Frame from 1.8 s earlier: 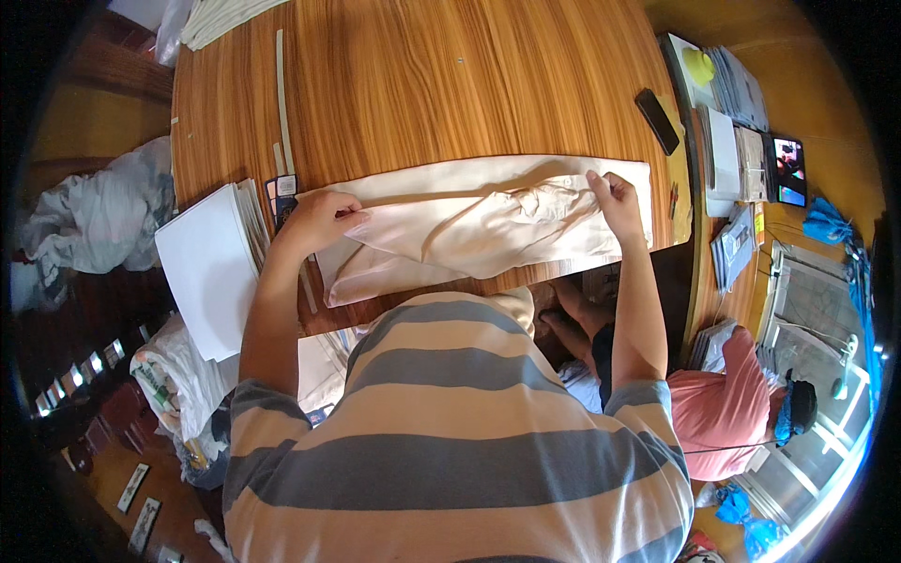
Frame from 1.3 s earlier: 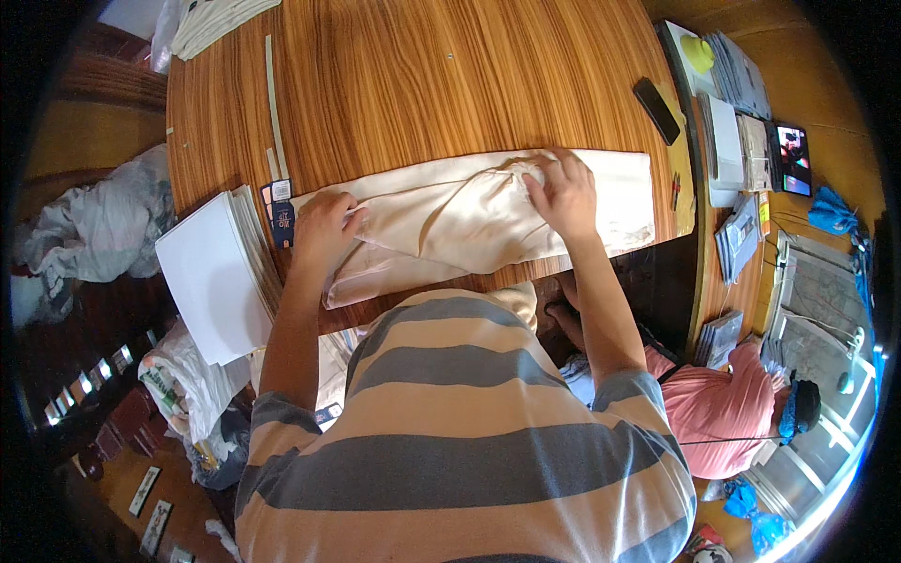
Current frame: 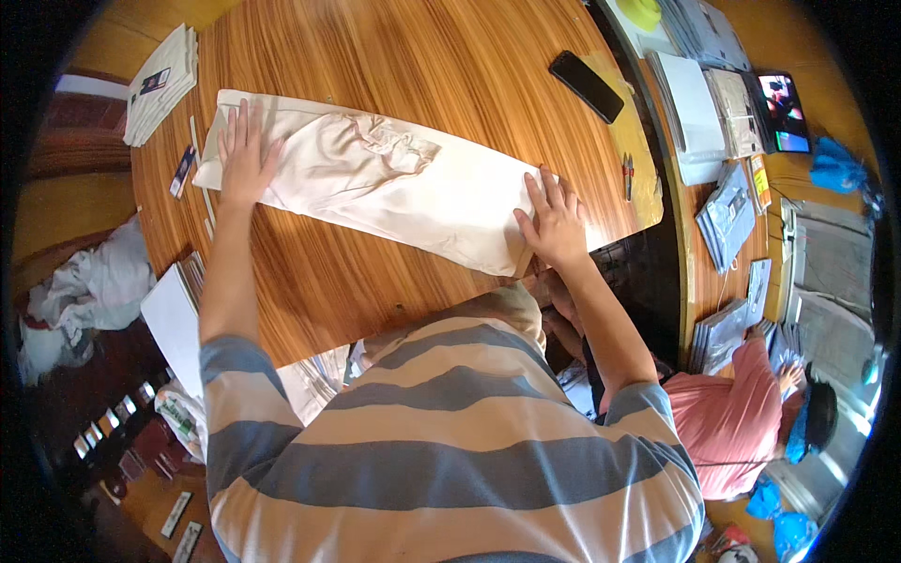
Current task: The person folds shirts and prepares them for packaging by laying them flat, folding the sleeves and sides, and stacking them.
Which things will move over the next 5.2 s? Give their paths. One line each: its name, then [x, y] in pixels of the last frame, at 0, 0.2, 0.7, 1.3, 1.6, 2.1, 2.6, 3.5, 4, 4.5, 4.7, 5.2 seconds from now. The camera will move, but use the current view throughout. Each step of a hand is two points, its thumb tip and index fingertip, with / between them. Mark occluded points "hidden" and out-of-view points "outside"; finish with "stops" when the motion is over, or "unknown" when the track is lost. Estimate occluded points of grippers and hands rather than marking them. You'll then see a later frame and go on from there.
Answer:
cream long-sleeved shirt with hang tag: [387, 176] [385, 178] [397, 212] [362, 196] [377, 209] [385, 244] [346, 209] [406, 189] [407, 185] [447, 186] [448, 192] [469, 192]
left hand: [292, 158]/[285, 119] [493, 284]/[485, 216] [509, 309]/[511, 290] [398, 237]/[378, 206] [442, 287]/[428, 242] [414, 307]/[416, 267] [320, 230]/[328, 238] [403, 233]/[371, 157] [404, 233]/[360, 155] [429, 222]/[371, 199] [392, 212]/[359, 211] [436, 238]/[432, 229]
right hand: [521, 213]/[537, 177] [530, 218]/[540, 177] [564, 274]/[535, 257] [399, 172]/[412, 146] [421, 203]/[436, 178] [492, 250]/[460, 222] [382, 180]/[405, 176] [444, 177]/[435, 147] [482, 182]/[496, 177] [494, 121]/[506, 120] [531, 157]/[538, 161] [523, 227]/[538, 221]

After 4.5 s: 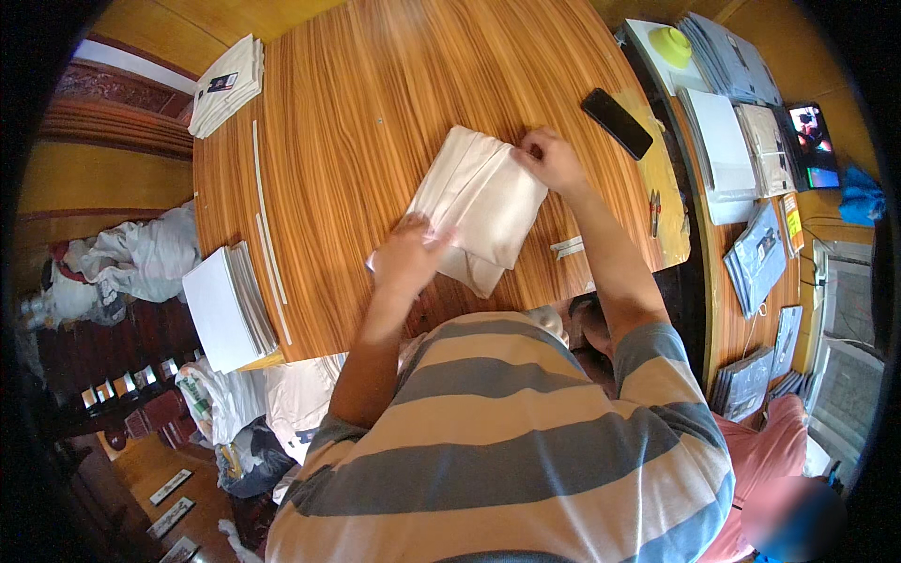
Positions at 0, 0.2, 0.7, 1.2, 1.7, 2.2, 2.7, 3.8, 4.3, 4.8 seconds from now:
cream long-sleeved shirt with hang tag: [476, 207] [476, 213] [497, 214] [483, 85] [471, 234] [476, 245] [477, 244] [478, 241] [474, 247] [472, 247]
left hand: [456, 239]/[406, 214] [423, 227]/[393, 225] [463, 256]/[460, 247] [436, 148]/[438, 132] [437, 287]/[421, 289] [435, 315]/[426, 319] [479, 268]/[449, 219] [473, 268]/[455, 220] [470, 264]/[456, 221] [461, 306]/[457, 241]
right hand: [521, 147]/[534, 147] [556, 183]/[564, 188] [545, 250]/[562, 246] [552, 123]/[554, 127] [523, 272]/[544, 263] [535, 294]/[545, 303] [538, 297]/[550, 298] [470, 187]/[477, 174] [487, 217]/[510, 215] [473, 288]/[495, 287]

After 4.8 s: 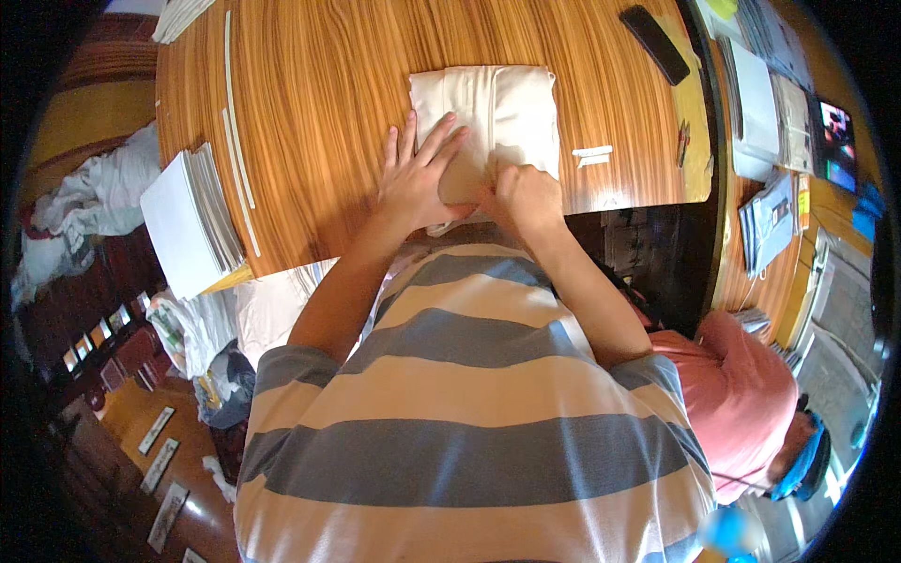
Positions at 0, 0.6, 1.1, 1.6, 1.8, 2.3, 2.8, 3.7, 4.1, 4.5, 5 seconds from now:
cream long-sleeved shirt with hang tag: [484, 141] [467, 161] [460, 162] [495, 151] [501, 145] [497, 130] [498, 135] [498, 160] [494, 150] [495, 138] [494, 139]
right hand: [481, 186]/[505, 189] [504, 211]/[513, 222] [513, 216]/[526, 219] [552, 205]/[557, 204] [554, 206]/[556, 208] [557, 214]/[560, 209] [554, 214]/[559, 215] [527, 167]/[533, 135] [551, 199]/[560, 198] [557, 211]/[562, 213] [556, 224]/[564, 220]

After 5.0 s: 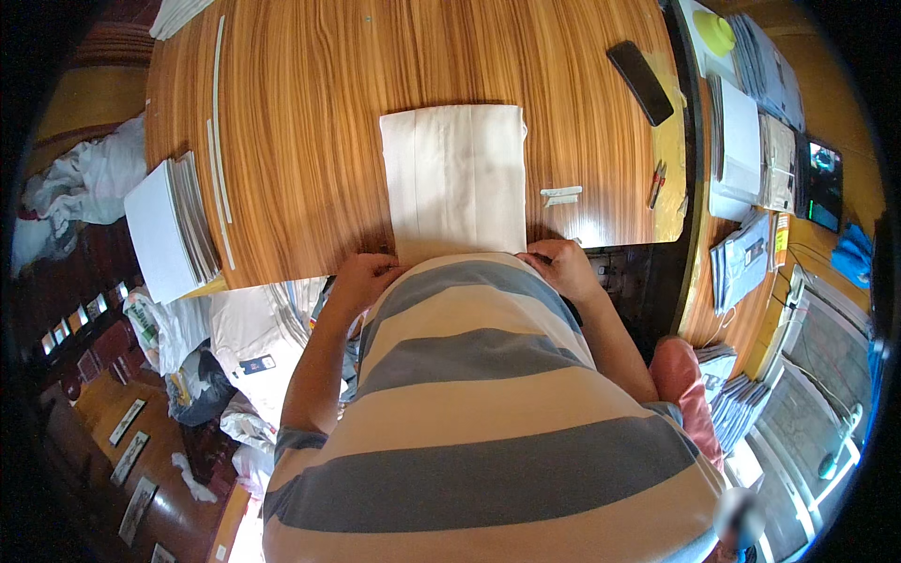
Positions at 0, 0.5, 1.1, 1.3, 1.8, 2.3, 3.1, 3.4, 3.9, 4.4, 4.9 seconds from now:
cream long-sleeved shirt with hang tag: [456, 182] [454, 182] [452, 188] [456, 197] [400, 194] [418, 187] [180, 40] outside outside stops
cream long-sleeved shirt with hang tag: [259, 345] [259, 345] [259, 345] [259, 345] [259, 345] [259, 345] [259, 345] [259, 345] [259, 345] [259, 345] [285, 338]
left hand: [404, 269]/[398, 269] [487, 237]/[479, 169] [421, 267]/[439, 234] [416, 270]/[437, 246] [344, 191]/[353, 181] [363, 173]/[347, 173] [177, 50]/[171, 59] outside [116, 194]/[128, 179] [346, 405]/[356, 396] [380, 462]/[384, 454]
right hand: [519, 259]/[527, 254] [526, 228]/[533, 219] [504, 235]/[475, 204] [509, 261]/[483, 241] [409, 118]/[435, 80] [519, 198]/[527, 213] [259, 1]/outside outside [367, 210]/[372, 205] [312, 317]/[319, 319] [247, 249]/[253, 231]

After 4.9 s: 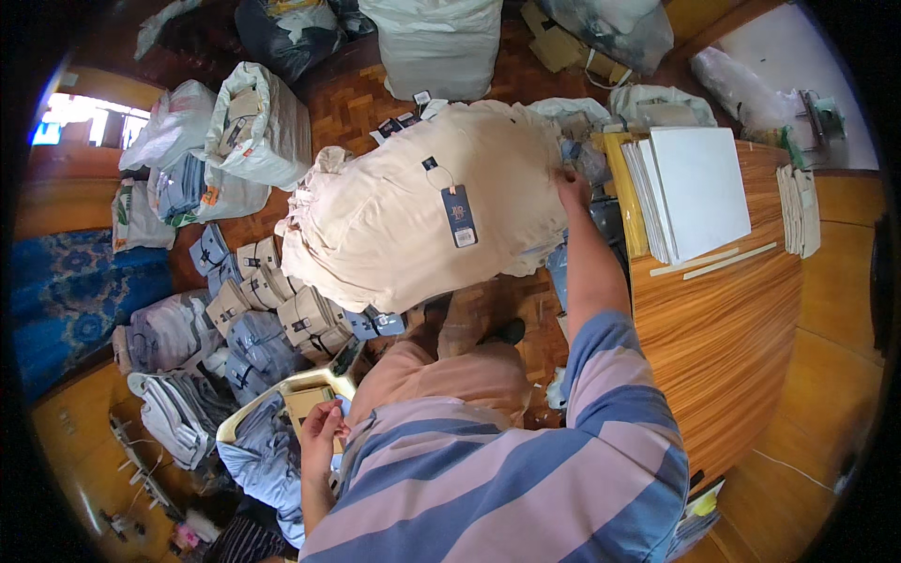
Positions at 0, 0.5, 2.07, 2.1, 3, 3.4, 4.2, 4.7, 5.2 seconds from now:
cream long-sleeved shirt with hang tag: [429, 204] [178, 353] outside outside [694, 380] [734, 449] hidden [745, 410] [704, 400]
left hand: [337, 409]/[342, 404] [348, 402]/[358, 348] outside [819, 84]/[810, 74] [572, 300]/[571, 282] [653, 248]/[642, 229] unknown
right hand: [549, 170]/[561, 174] [359, 420]/[350, 383] outside [677, 562]/[680, 560] [621, 458]/[621, 467] [654, 531]/[659, 536] [779, 549]/[777, 544] [654, 492]/[657, 493] [604, 499]/[606, 502]

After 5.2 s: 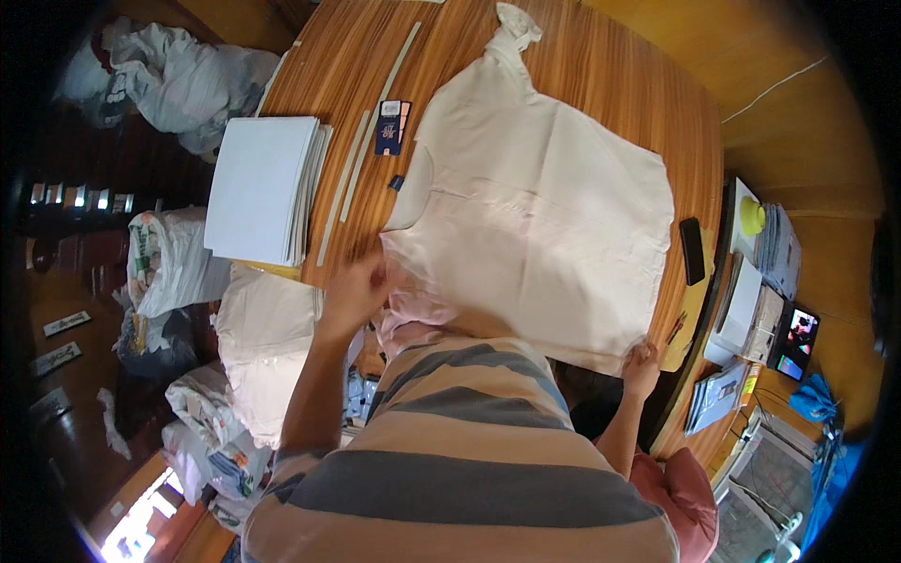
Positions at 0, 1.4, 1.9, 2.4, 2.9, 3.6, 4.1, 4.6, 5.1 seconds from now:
cream long-sleeved shirt with hang tag: [528, 232] [536, 224] [541, 207] [534, 222] stops
left hand: [396, 279]/[383, 269] [445, 221]/[440, 190] [494, 230]/[479, 198] [480, 225]/[481, 200] [474, 226]/[467, 210] [473, 217]/[461, 208] [473, 241]/[477, 205] [465, 234]/[467, 201] [476, 222]/[468, 192]
right hand: [640, 348]/[649, 344] [490, 224]/[490, 214] [524, 228]/[526, 221] [503, 228]/[507, 216] [490, 238]/[493, 224] [485, 235]/[489, 221] [498, 234]/[503, 221] [502, 237]/[507, 224] [503, 237]/[509, 225]

